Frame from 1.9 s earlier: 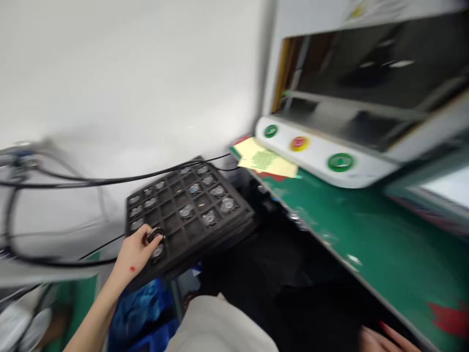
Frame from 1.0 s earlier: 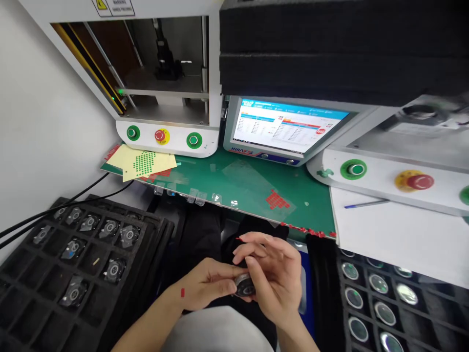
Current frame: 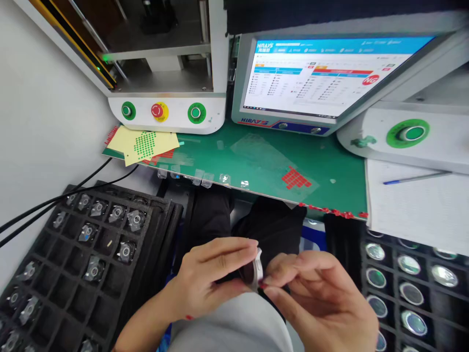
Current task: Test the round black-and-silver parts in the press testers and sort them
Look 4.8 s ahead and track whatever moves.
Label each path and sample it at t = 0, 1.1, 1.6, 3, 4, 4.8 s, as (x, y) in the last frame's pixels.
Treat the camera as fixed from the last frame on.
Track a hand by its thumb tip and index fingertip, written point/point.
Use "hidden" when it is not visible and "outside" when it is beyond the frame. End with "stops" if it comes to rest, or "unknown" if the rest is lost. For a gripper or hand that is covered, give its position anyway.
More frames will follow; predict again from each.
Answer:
round black-and-silver watch body: (254, 270) (245, 279) (262, 279) (261, 283) (279, 307) (289, 180)
small red sticker: (262, 285) (244, 291) (260, 265) hidden hidden hidden
small red sticker: (189, 317) (175, 293) (195, 311) (222, 339) hidden (200, 267)
left hand: (250, 286)/(265, 249) (246, 329)/(256, 262) (255, 271)/(272, 276) (264, 279)/(277, 279) (258, 263)/(271, 295) (198, 205)/(204, 196)
right hand: (266, 283)/(290, 275) (251, 296)/(248, 229) (286, 283)/(264, 253) (266, 263)/(247, 255) (251, 325)/(280, 313) (283, 195)/(287, 186)

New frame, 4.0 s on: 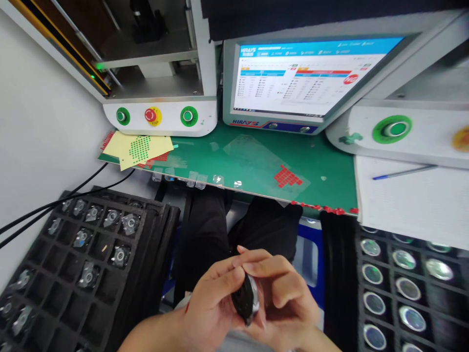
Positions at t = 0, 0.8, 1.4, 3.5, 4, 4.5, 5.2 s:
round black-and-silver watch body: (246, 296) (276, 178) stops
round black-and-silver watch body: hidden hidden hidden outside outside outside (186, 298)
small red sticker: hidden (189, 268) hidden hidden hidden (181, 307) (220, 249)
left hand: (243, 260)/(257, 292) (187, 206)/(194, 197) (159, 239)/(173, 259) (108, 269)/(121, 280) outside outside (205, 303)/(193, 255)
right hand: (236, 322)/(264, 309) (271, 194)/(275, 185) (189, 285)/(185, 308) unknown

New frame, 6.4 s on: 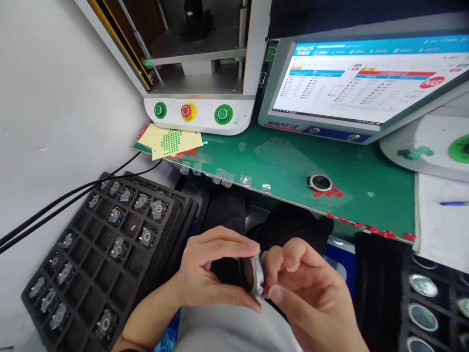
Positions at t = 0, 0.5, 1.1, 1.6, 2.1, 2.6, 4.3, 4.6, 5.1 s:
round black-and-silver watch body: (254, 277) (254, 280) (255, 288) (259, 283) (259, 270) (269, 280) (294, 310) (290, 304) (283, 293)
left hand: (270, 327)/(265, 250) (270, 326)/(266, 252) outside/(272, 261) (249, 336)/(271, 260) (259, 260)/(266, 277) (279, 291)/(288, 286) (291, 272)/(307, 308) (290, 267)/(302, 295) (293, 256)/(300, 296)
right hand: (265, 286)/(284, 272) (266, 284)/(284, 276) (270, 293)/(266, 249) (292, 300)/(271, 257) (292, 279)/(282, 252) (286, 276)/(271, 253) (283, 343)/(326, 300) (288, 332)/(328, 306) (295, 321)/(309, 303)

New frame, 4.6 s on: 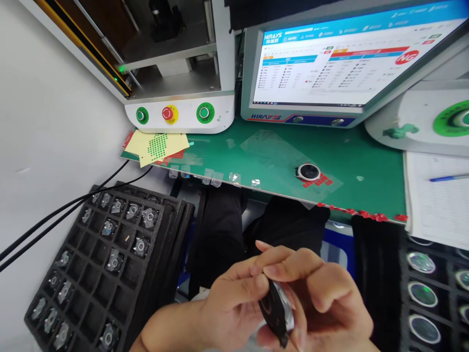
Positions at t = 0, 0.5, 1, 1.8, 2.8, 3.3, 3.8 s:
round black-and-silver watch body: (309, 172) (309, 172) (309, 172) (304, 165) (265, 155) stops
round black-and-silver watch body: (277, 308) (266, 298) (309, 252) (347, 216) (309, 164) stops
left hand: (268, 274)/(284, 300) (271, 262)/(282, 301) (326, 221)/(336, 235) (312, 165)/(307, 156) unknown
right hand: (268, 344)/(308, 311) (275, 331)/(292, 308) (362, 278)/(400, 286) (365, 216)/(402, 233) outside unknown

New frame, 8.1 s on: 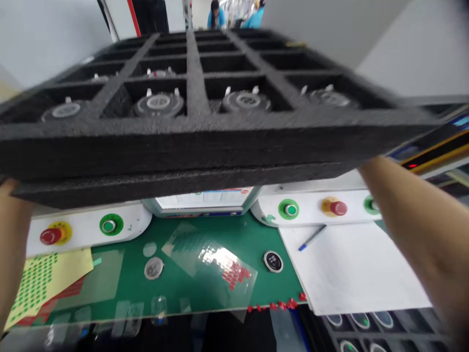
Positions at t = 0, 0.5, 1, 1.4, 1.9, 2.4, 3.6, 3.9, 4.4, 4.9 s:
round black-and-silver watch body: (153, 268) (153, 268) (156, 264) (153, 262) outside outside outside outside outside outside

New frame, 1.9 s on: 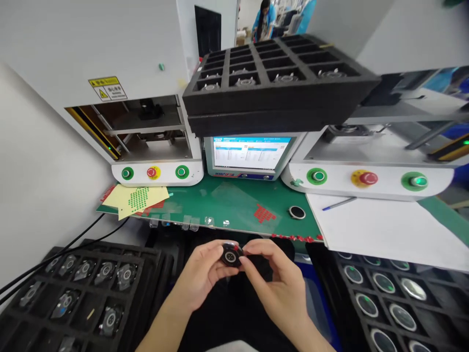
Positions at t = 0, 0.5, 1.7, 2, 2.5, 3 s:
round black-and-silver watch body: (232, 254) (237, 283) (239, 281) (239, 281) (241, 278) (190, 253)
small red sticker: (236, 247) hidden hidden (261, 274) (250, 273) (210, 277)
left hand: (229, 244)/(236, 244) (234, 284)/(246, 273) unknown
right hand: (245, 253)/(247, 253) (249, 283)/(257, 274) (265, 283)/(260, 290) (266, 281)/(272, 276) (260, 281)/(260, 290) (218, 278)/(216, 276)

